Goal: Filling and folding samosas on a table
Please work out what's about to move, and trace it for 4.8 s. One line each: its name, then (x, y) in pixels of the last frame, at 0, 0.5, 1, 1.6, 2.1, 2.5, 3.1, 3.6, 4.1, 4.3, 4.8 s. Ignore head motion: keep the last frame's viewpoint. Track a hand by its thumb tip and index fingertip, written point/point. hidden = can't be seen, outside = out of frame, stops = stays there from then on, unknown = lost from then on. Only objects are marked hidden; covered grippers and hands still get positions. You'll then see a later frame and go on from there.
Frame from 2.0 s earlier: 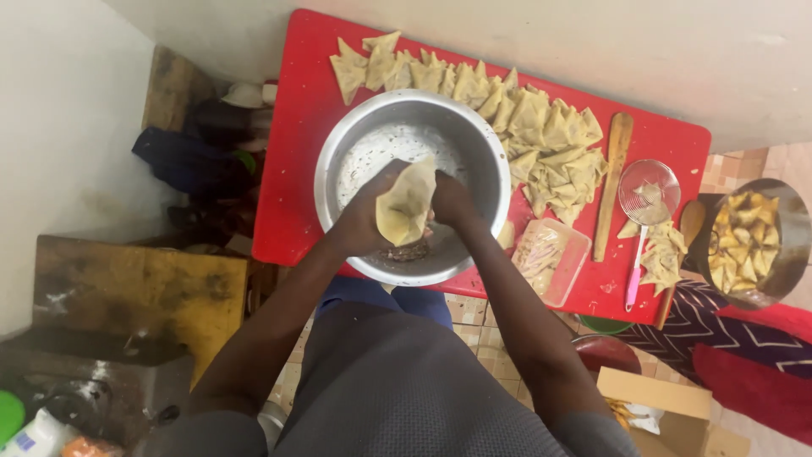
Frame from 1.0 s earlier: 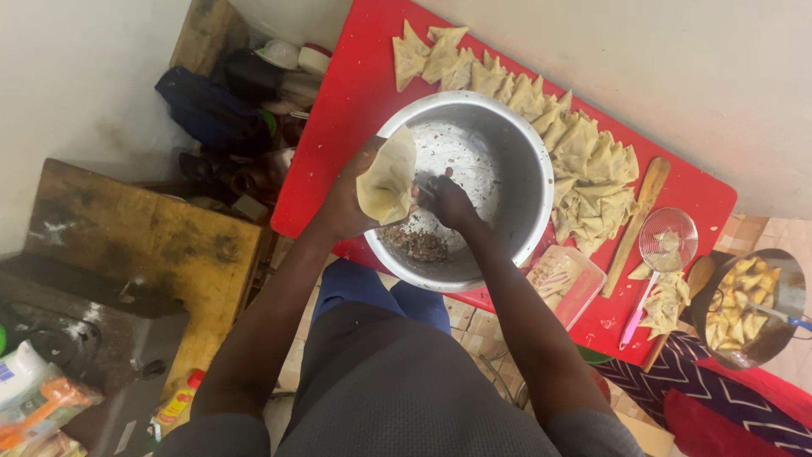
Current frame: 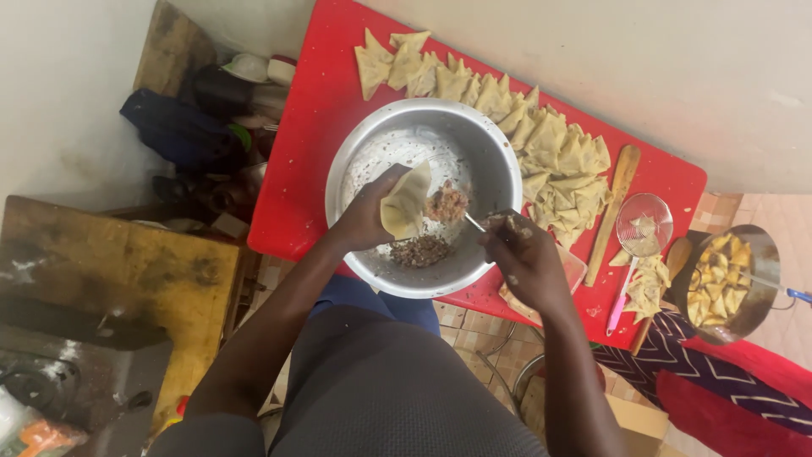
samosa pastry wrapper: (405, 204) (414, 211) (401, 218) (417, 213) (431, 227) (450, 228) (470, 240) (481, 238) (499, 246) (496, 250) (504, 283)
metal spoon: (467, 216) (441, 223) (427, 226) stops
pink plastic tub of flour paste: (566, 273) (566, 273) (566, 273) (566, 273) (566, 273) (566, 273) (566, 273) (566, 273) (550, 276) (544, 277) (557, 277)
left hand: (413, 233)/(414, 175) (420, 243)/(418, 182) (413, 253)/(413, 197) (433, 254)/(435, 220) (444, 249)/(449, 239) (456, 252)/(465, 194) (469, 240)/(472, 225) (483, 238)/(483, 221) (506, 260)/(507, 236) (499, 262)/(501, 239) (497, 292)/(513, 261)
right hand: (486, 241)/(480, 239) (460, 243)/(456, 243) (427, 218)/(428, 209) (447, 235)/(436, 219) (458, 228)/(468, 204) (447, 241)/(464, 217) (476, 254)/(501, 241) (497, 300)/(537, 295) (499, 284)/(515, 279) (492, 284)/(501, 283) (567, 307)/(585, 294)

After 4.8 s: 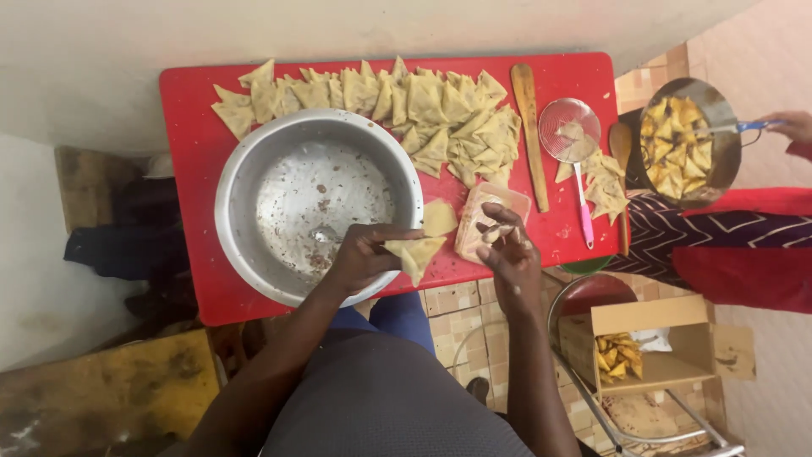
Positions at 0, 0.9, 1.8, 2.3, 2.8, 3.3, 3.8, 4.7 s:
samosa pastry wrapper: (415, 255) (438, 217) (494, 120) hidden hidden hidden hidden hidden
samosa pastry wrapper: (438, 217) (438, 217) (438, 217) (433, 208) (435, 209) (435, 210) (454, 190) (369, 228)
left hand: (411, 267)/(415, 231) (444, 237)/(440, 224) (503, 131)/(505, 109) (378, 198)/(382, 187) (393, 222)/(395, 213) (394, 245)/(400, 236) (448, 218)/(448, 197) (366, 237)/(347, 208)
right hand: (470, 251)/(485, 230) (440, 243)/(466, 222) (420, 233)/(418, 216) (419, 231)/(423, 230) (421, 226)/(423, 215) (433, 218)/(436, 210) (461, 222)/(478, 199) (395, 220)/(396, 210)

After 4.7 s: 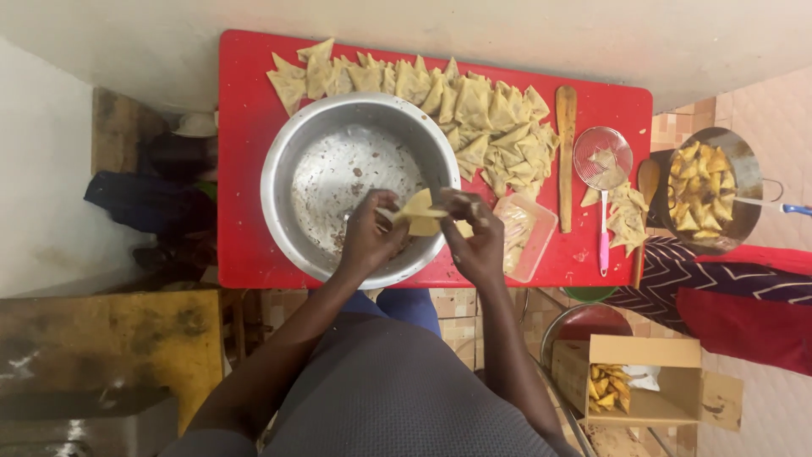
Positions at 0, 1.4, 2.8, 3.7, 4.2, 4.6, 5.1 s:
samosa pastry wrapper: (420, 213) (275, 196) (341, 184) (378, 220) (459, 219) (454, 218) (446, 220)
metal spoon: (345, 218) (384, 243) (379, 229) stops
left hand: (406, 223)/(393, 192) (308, 201)/(277, 175) (365, 216)/(355, 196) (400, 247)/(413, 225) (465, 224)/(465, 209) (455, 222)/(450, 206) (451, 229)/(451, 210)
right hand: (443, 211)/(448, 200) (399, 237)/(400, 236) (378, 222)/(377, 198) (390, 239)/(392, 211) (463, 230)/(486, 212) (493, 240)/(512, 227) (517, 244)/(521, 232)

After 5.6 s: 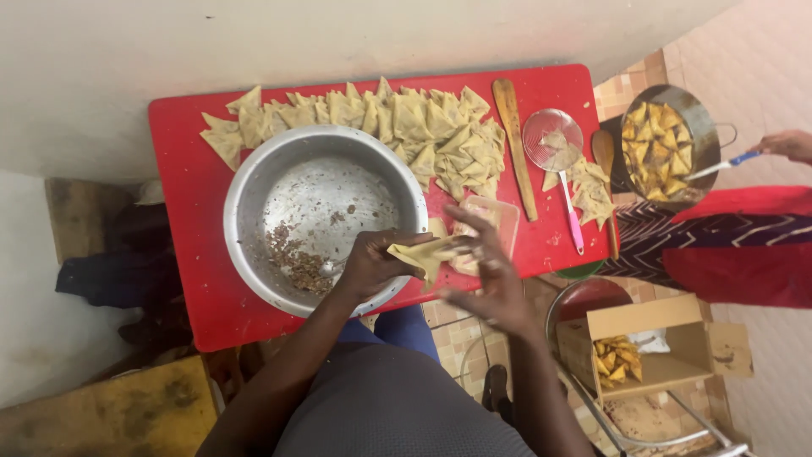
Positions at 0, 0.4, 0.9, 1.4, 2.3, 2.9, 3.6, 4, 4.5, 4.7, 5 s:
samosa pastry wrapper: (422, 256) (393, 239) (470, 243) (507, 118) hidden hidden hidden hidden hidden hidden hidden
samosa pastry wrapper: (436, 228) (436, 228) (436, 228) (436, 228) (438, 231) (439, 228) (440, 186) (414, 215) (368, 227) (362, 249) (318, 243)
left hand: (427, 276)/(425, 237) (388, 226)/(382, 212) (476, 246)/(456, 237) (510, 120)/(508, 110) (360, 254)/(361, 248) (376, 254)/(379, 251) (440, 204)/(444, 182) (393, 211)/(390, 195) (364, 231)/(359, 181) (365, 314)/(359, 207) (326, 279)/(310, 211)
right hand: (430, 289)/(444, 245) (389, 270)/(422, 240) (482, 267)/(507, 247) (553, 282)/(562, 274) (414, 248)/(422, 241) (422, 239)/(424, 239) (450, 227)/(466, 210) (424, 214)/(442, 193) (367, 220)/(379, 208) (339, 213)/(349, 198) (302, 193)/(306, 186)

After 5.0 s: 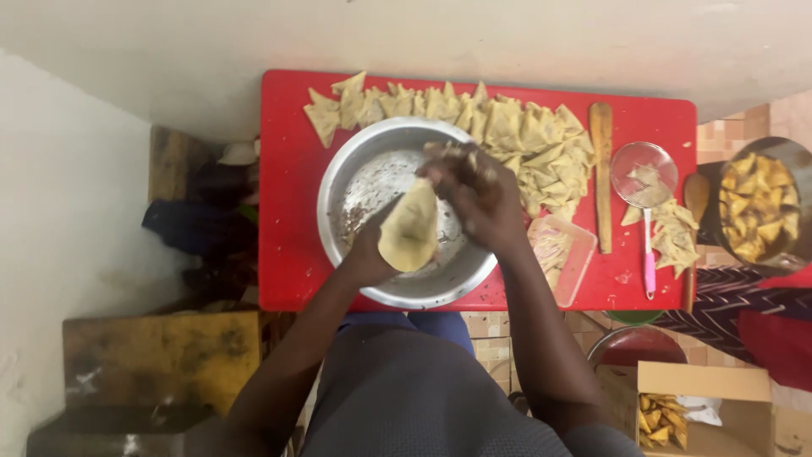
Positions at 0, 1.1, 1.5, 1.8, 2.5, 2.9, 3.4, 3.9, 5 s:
samosa pastry wrapper: (410, 228) (334, 208) (378, 223) (374, 234) (385, 229) (394, 229) (412, 242) (477, 240) (477, 248)
metal spoon: hidden (416, 265) (425, 225) (428, 225) hidden hidden hidden hidden hidden
pink plastic tub of flour paste: (561, 259) (561, 259) (561, 259) (561, 259) (561, 259) (561, 259) (561, 259) (561, 259) (540, 263)
left hand: (418, 265)/(415, 196) (358, 228)/(336, 188) (395, 249)/(384, 201) (395, 261)/(384, 199) (408, 262)/(402, 235) (419, 261)/(418, 235) (438, 270)/(439, 247) (475, 242)/(480, 225) (471, 254)/(470, 236)
right hand: (426, 176)/(430, 171) (435, 268)/(430, 261) (442, 241)/(437, 244) (436, 236)/(433, 230) (420, 236)/(416, 226) (414, 265)/(404, 224) (424, 258)/(428, 240) (482, 253)/(499, 242) (521, 257)/(520, 265)

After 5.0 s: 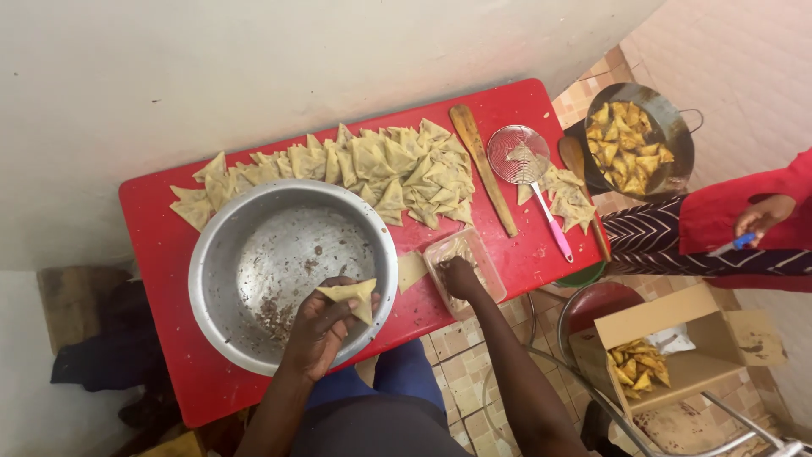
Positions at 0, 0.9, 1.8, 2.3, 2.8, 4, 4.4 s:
samosa pastry wrapper: (354, 297) (388, 304) (460, 203) (456, 167) hidden hidden hidden
samosa pastry wrapper: (411, 269) (411, 269) (411, 269) (411, 269) (419, 252) (348, 283) (344, 290)
left hand: (355, 304)/(351, 285) (393, 314)/(390, 278) (471, 220)/(462, 217) (461, 173)/(462, 149) (376, 291)/(371, 279) (343, 306)/(331, 275) (322, 292)/(318, 282)
right hand: (446, 271)/(447, 279) (377, 352)/(380, 305) (502, 295)/(511, 269) (417, 297)/(417, 280) (428, 249)/(433, 229) (357, 282)/(359, 250) (351, 287)/(353, 264)

